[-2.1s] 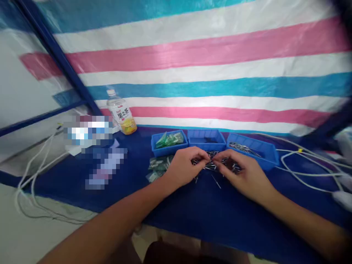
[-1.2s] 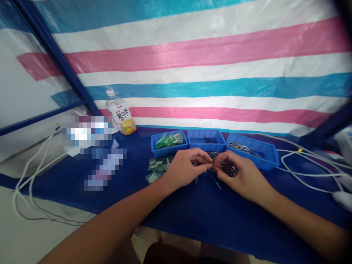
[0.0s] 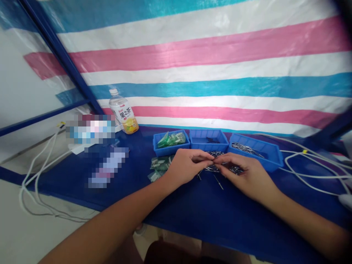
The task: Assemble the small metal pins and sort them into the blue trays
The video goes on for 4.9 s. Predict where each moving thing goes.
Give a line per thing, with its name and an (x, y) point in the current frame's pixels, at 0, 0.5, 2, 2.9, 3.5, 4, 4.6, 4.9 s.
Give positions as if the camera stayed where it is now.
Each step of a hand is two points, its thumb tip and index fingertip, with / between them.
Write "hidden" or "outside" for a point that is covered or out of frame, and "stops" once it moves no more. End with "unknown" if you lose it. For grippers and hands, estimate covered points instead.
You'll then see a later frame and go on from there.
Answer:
small metal pin: hidden hidden hidden (209, 152) (210, 156) (210, 158) (212, 159) (211, 155)
left hand: (213, 164)/(215, 160) (214, 164)/(214, 161) (194, 144)/(203, 141) (207, 156)/(212, 152) (210, 159)/(211, 144) (207, 163)/(209, 145) (210, 162)/(212, 146) (211, 158)/(212, 147)
right hand: (219, 166)/(214, 165) (217, 166)/(216, 167) (200, 180)/(187, 177) (216, 157)/(212, 155) (214, 161)/(209, 155) (216, 162)/(212, 159) (214, 164)/(215, 162) (218, 162)/(212, 154)

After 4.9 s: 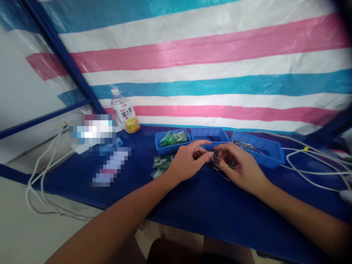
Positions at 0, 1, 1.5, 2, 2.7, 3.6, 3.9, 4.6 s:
small metal pin: (213, 153) (211, 155) (210, 158) (212, 155) (216, 141) hidden hidden hidden
left hand: (213, 156)/(214, 146) (209, 159)/(210, 150) (208, 160)/(209, 150) (210, 157)/(212, 147) (213, 167)/(214, 153) (202, 157)/(209, 149) (204, 153)/(211, 152) (210, 163)/(216, 141)
right hand: (220, 160)/(214, 152) (216, 159)/(214, 149) (215, 164)/(209, 156) (215, 159)/(213, 157) (219, 140)/(219, 150) (217, 154)/(216, 160) (218, 155)/(216, 155) (216, 162)/(209, 161)

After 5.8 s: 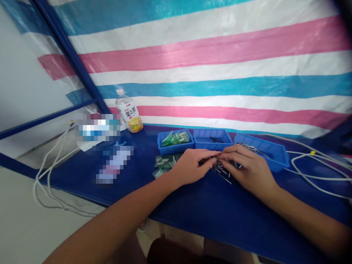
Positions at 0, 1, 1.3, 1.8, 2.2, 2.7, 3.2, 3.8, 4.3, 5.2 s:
small metal pin: (217, 156) (215, 158) (215, 159) (217, 155) (214, 155) (214, 155) (214, 156) (223, 140) hidden hidden
left hand: (215, 161)/(223, 155) (213, 161)/(212, 156) (215, 161)/(213, 156) (217, 159)/(220, 153) (212, 158)/(213, 155) (211, 158)/(212, 154) (215, 157)/(212, 148) (222, 176)/(225, 166) (214, 167)/(216, 168) (212, 150)/(214, 146)
right hand: (222, 159)/(217, 159) (220, 162)/(216, 160) (219, 164)/(219, 162) (222, 159)/(218, 158) (221, 161)/(216, 158) (223, 160)/(218, 159) (217, 163)/(215, 167) (225, 138)/(221, 149) (220, 154)/(224, 165) (221, 160)/(217, 154)

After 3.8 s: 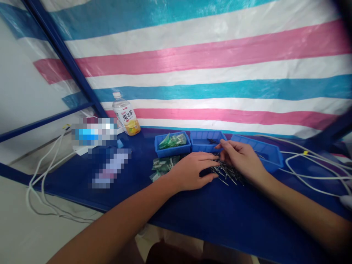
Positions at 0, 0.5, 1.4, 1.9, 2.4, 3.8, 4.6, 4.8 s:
small metal pin: hidden hidden (210, 153) (212, 156) (212, 156) (214, 159) (207, 157) (211, 159)
left hand: (219, 178)/(222, 168) (211, 169)/(213, 170) (209, 152)/(211, 148) (212, 155)/(211, 152) (212, 158)/(205, 145) (213, 161)/(215, 156) (212, 161)/(204, 153) (214, 164)/(207, 155)
right hand: (221, 140)/(217, 151) (216, 156)/(220, 167) (217, 162)/(213, 156) (217, 164)/(214, 162) (218, 162)/(215, 161) (215, 164)/(214, 161) (220, 159)/(218, 155) (217, 163)/(214, 161)

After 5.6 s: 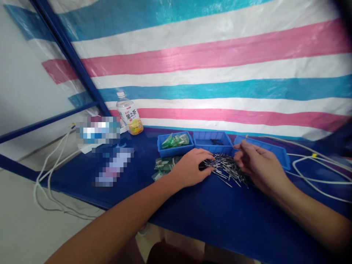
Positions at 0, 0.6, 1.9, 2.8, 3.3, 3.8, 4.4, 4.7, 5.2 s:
left hand: (216, 169)/(218, 161) (209, 163)/(216, 161) (218, 163)/(217, 152) (217, 159)/(215, 152) (217, 162)/(215, 152) (219, 162)/(222, 156) (217, 161)/(208, 156) (219, 163)/(208, 154) (216, 159)/(213, 148)
right hand: (239, 141)/(235, 148) (230, 148)/(228, 160) (218, 164)/(219, 157) (219, 160)/(221, 162) (219, 167)/(220, 165) (222, 161)/(221, 159) (219, 162)/(218, 160) (225, 157)/(224, 150) (220, 165)/(216, 166)

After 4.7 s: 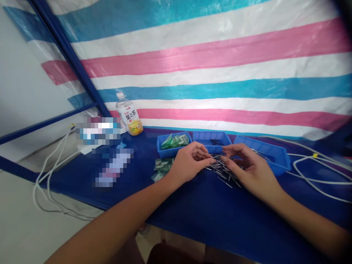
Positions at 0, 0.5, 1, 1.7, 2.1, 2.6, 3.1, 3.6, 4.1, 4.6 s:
small metal pin: (213, 158) (215, 159) (237, 140) hidden hidden hidden hidden hidden hidden hidden
small metal pin: hidden hidden hidden hidden hidden (209, 157) (217, 163) (217, 160) (213, 159) (213, 161)
left hand: (218, 163)/(207, 155) (215, 160)/(212, 149) (219, 169)/(219, 158) (208, 161)/(213, 157) (207, 155)/(211, 153) (211, 160)/(215, 154) (216, 168)/(219, 151) (215, 163)/(222, 157) (214, 163)/(208, 159) (216, 165)/(214, 155)
right hand: (224, 158)/(223, 150) (220, 166)/(216, 167) (234, 146)/(234, 152) (233, 146)/(230, 153) (230, 148)/(227, 157) (224, 160)/(222, 160) (220, 169)/(222, 166) (222, 164)/(220, 165) (218, 167)/(216, 162) (222, 166)/(219, 165)

